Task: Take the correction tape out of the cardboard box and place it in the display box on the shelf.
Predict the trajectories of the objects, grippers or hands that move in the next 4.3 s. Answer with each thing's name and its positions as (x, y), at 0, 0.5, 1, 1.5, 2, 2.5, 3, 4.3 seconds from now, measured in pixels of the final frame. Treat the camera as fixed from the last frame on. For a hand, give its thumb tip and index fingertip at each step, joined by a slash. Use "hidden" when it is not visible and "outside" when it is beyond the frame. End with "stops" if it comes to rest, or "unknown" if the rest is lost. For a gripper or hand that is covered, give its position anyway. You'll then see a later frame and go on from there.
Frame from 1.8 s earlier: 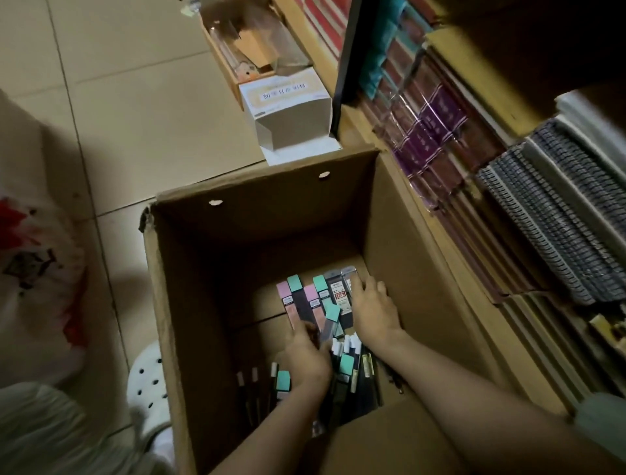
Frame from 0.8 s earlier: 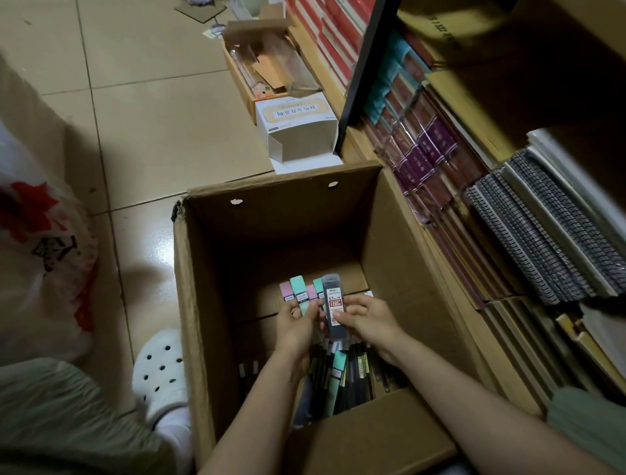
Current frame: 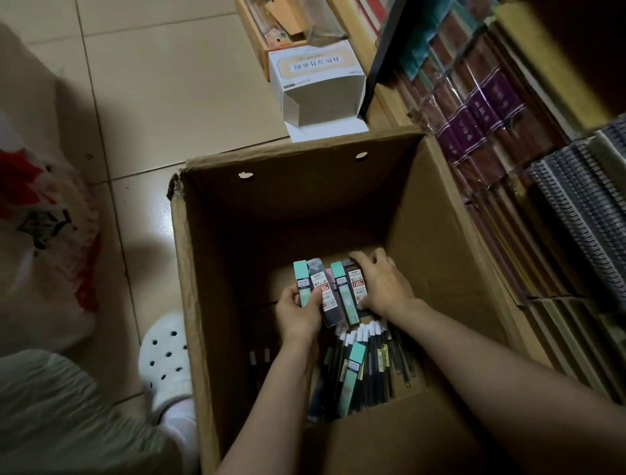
green-capped slim case: (303, 282) (327, 253) outside hidden outside hidden outside hidden
black case with white label: (324, 292) (352, 271) outside hidden outside hidden hidden hidden
black case with white label: (357, 285) (389, 259) outside hidden hidden hidden hidden hidden
left hand: (315, 288)/(309, 282) (345, 266)/(340, 258) outside unknown
right hand: (359, 306)/(352, 252) (393, 256)/(395, 223) unknown

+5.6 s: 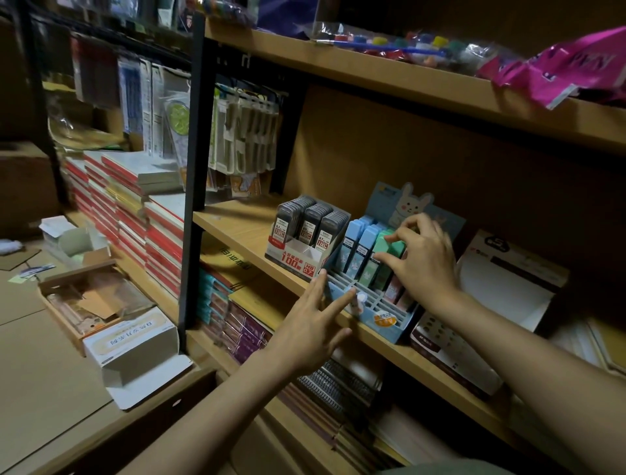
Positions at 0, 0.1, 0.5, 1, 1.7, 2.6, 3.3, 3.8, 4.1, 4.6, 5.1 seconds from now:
green-capped slim case: hidden hidden outside outside outside outside outside (331, 447) (361, 365) (352, 317) (343, 309)
green-capped slim case: hidden hidden outside outside outside outside (227, 474) (371, 378) (452, 305) (397, 268) (389, 274)
left hand: (352, 328)/(357, 283) (351, 334)/(357, 286) (259, 457)/(264, 440) outside outside outside outside/(184, 472) (310, 398)/(311, 345) (344, 346)/(342, 293) (354, 309)/(345, 263) (346, 303)/(338, 257)
right hand: (377, 256)/(390, 239) (377, 256)/(391, 230) (282, 420)/(282, 408) outside outside outside outside/(220, 421) (353, 365)/(375, 325) (433, 294)/(468, 265) (389, 260)/(407, 233) (383, 267)/(401, 242)

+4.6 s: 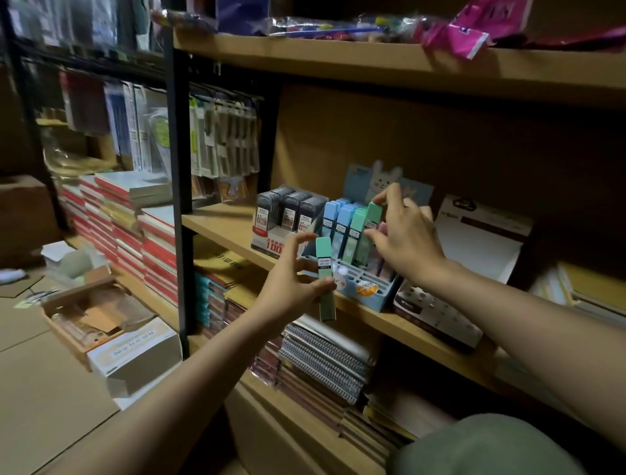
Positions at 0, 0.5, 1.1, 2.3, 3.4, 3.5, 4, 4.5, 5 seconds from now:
green-capped slim case: (325, 277) (319, 273) (319, 266) (350, 243) hidden hidden hidden hidden hidden
left hand: (333, 278)/(320, 235) (325, 273)/(313, 230) (323, 271)/(312, 233) (335, 309)/(335, 260) outside outside outside outside outside
right hand: (364, 230)/(376, 202) (360, 239)/(373, 212) (367, 205)/(370, 198) (350, 217)/(357, 213) outside outside outside outside outside

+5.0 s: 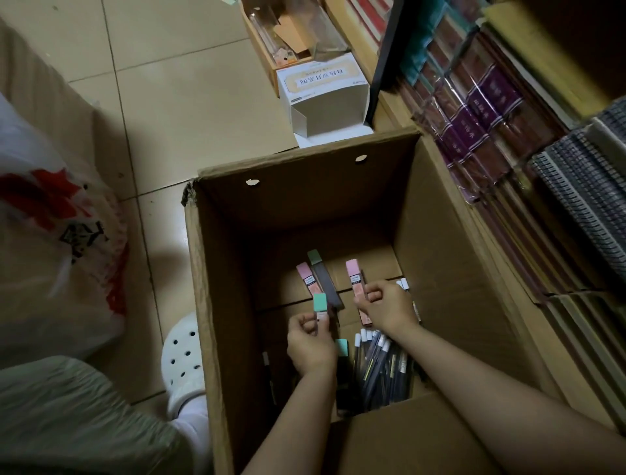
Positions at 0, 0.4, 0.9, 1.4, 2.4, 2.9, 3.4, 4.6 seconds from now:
green-capped slim case: (321, 310) (314, 296) (288, 322) (324, 292) hidden hidden hidden hidden
green-capped slim case: (342, 366) (340, 360) (337, 353) (367, 290) hidden hidden hidden hidden
pink slim case: (359, 291) (337, 310) (302, 325) (342, 309) hidden hidden hidden hidden
left hand: (323, 315)/(317, 315) (328, 302)/(326, 298) (300, 325)/(288, 319) (339, 298)/(334, 286) unknown
right hand: (354, 294)/(359, 292) (336, 327)/(344, 309) (334, 359)/(337, 316) (372, 277)/(378, 254) unknown

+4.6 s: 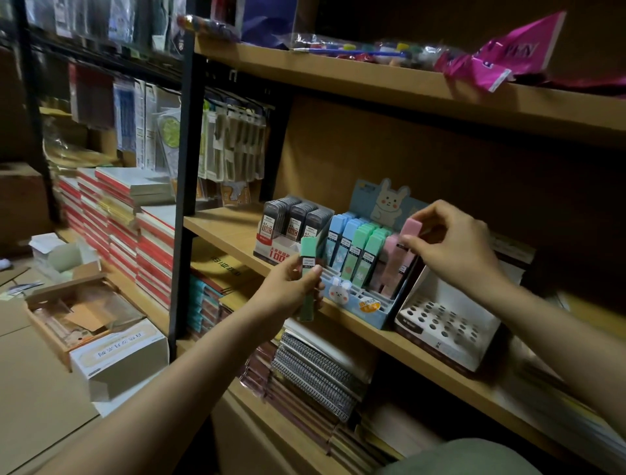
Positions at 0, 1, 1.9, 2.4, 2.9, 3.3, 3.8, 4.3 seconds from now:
green-capped slim case: (308, 276) (328, 285) (359, 254) (352, 256) (357, 250) hidden hidden hidden
pink slim case: (398, 257) (381, 264) (388, 266) stops
left hand: (319, 269)/(328, 265) (334, 287)/(335, 277) (334, 324)/(341, 272) (331, 324)/(340, 275) (317, 324)/(319, 311) outside outside outside
right hand: (400, 239)/(408, 223) (384, 255)/(392, 232) (365, 233)/(373, 226) (351, 247)/(361, 236) (339, 286)/(340, 278) outside/(224, 460) outside outside

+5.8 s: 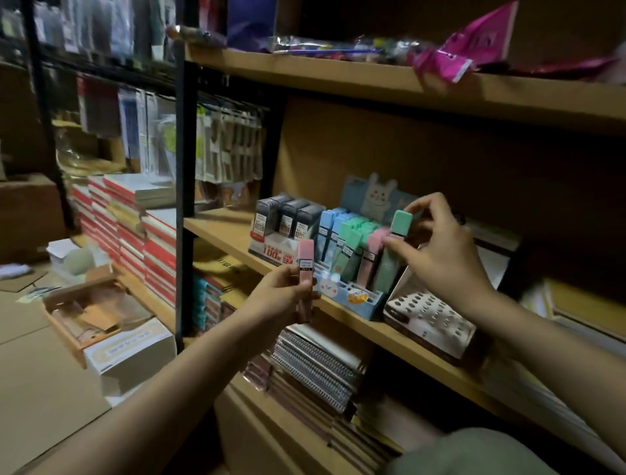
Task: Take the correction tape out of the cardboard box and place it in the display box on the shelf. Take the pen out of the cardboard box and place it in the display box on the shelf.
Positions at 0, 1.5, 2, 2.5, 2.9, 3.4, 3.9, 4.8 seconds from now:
green-capped slim case: (392, 251) (354, 255) (353, 252) (353, 252) (353, 252) (353, 252) (353, 252) hidden
pink slim case: (305, 277) (322, 267) (384, 262) (382, 260) (381, 262) (382, 265) (382, 265) hidden
left hand: (310, 283)/(317, 275) (324, 276)/(328, 266) (364, 293)/(365, 267) (344, 323)/(350, 280) (341, 320)/(350, 280) (338, 326)/(350, 280) (270, 394)/(273, 368) outside
right hand: (380, 240)/(404, 214) (349, 243)/(360, 222) (392, 248)/(402, 235) (386, 244)/(395, 237) (384, 256)/(393, 250) (372, 252)/(378, 227) (289, 360)/(287, 352) outside

